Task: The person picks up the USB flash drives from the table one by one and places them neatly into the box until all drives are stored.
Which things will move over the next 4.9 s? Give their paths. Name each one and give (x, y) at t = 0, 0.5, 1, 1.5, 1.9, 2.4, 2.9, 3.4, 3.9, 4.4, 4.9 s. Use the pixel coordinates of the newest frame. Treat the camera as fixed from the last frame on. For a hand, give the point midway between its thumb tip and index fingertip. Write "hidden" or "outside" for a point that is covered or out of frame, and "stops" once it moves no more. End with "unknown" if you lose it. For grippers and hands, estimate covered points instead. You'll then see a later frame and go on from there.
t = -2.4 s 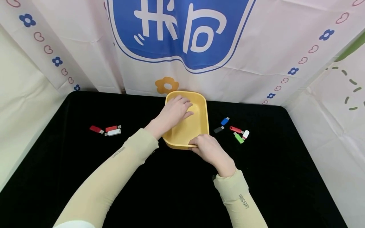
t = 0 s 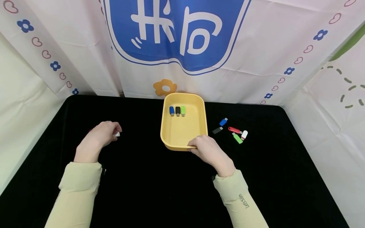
white USB flash drive: (117, 134) (117, 134) (124, 132) (128, 127) (137, 126) (143, 126) (158, 114) (177, 112) (187, 108) (190, 107) (190, 110)
left hand: (114, 135) (113, 133) (121, 132) (127, 127) (137, 125) (143, 126) (157, 115) (175, 113) (184, 109) stops

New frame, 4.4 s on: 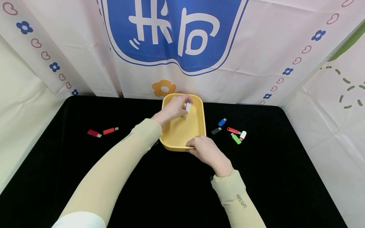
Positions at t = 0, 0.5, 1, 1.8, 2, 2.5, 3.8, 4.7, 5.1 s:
left hand: (184, 108) (185, 110) (185, 111) (182, 115) (182, 114) (184, 110) (165, 121) (121, 117) (111, 127)

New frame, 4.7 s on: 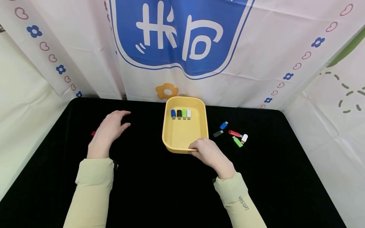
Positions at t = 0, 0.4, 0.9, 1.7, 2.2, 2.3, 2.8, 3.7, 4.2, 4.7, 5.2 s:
bright red USB flash drive: hidden hidden (116, 132) (119, 131) (124, 120) (127, 118) (136, 112) (161, 112) (173, 113) (182, 111) (190, 109)
left hand: (125, 119) (116, 129) (111, 132) (116, 132) (124, 121) (126, 119) (135, 113) (159, 111) (170, 113) (178, 112) (186, 110)

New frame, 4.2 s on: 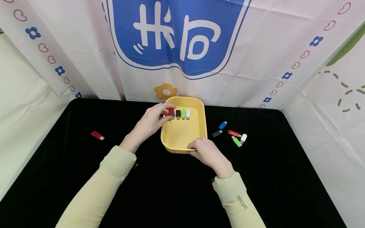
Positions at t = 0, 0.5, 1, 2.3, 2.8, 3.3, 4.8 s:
bright red USB flash drive: (171, 113) (180, 111) (188, 109) (195, 110) (195, 111) (195, 114) (192, 114)
left hand: (169, 113) (177, 112) (185, 111) (191, 111) (191, 113) (192, 114) (189, 113)

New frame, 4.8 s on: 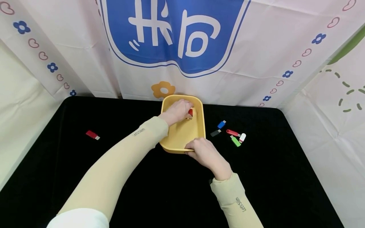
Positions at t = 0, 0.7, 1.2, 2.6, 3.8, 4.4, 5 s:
dark red USB flash drive: (92, 135) (92, 135) (92, 135) hidden (97, 136) (105, 122) (120, 118)
left hand: (187, 112) (187, 115) (182, 124) (106, 121) (95, 138) (105, 121) (120, 118)

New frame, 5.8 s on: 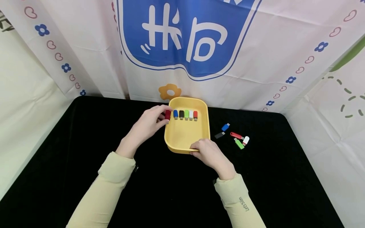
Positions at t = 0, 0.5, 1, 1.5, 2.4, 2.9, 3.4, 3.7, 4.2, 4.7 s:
dark red USB flash drive: (168, 116) (176, 119) (177, 122) (179, 122) hidden hidden hidden hidden hidden (173, 127)
left hand: (166, 116) (173, 122) (174, 124) (176, 120) (174, 117) (172, 120) (170, 123) (171, 126) (171, 125) (171, 120)

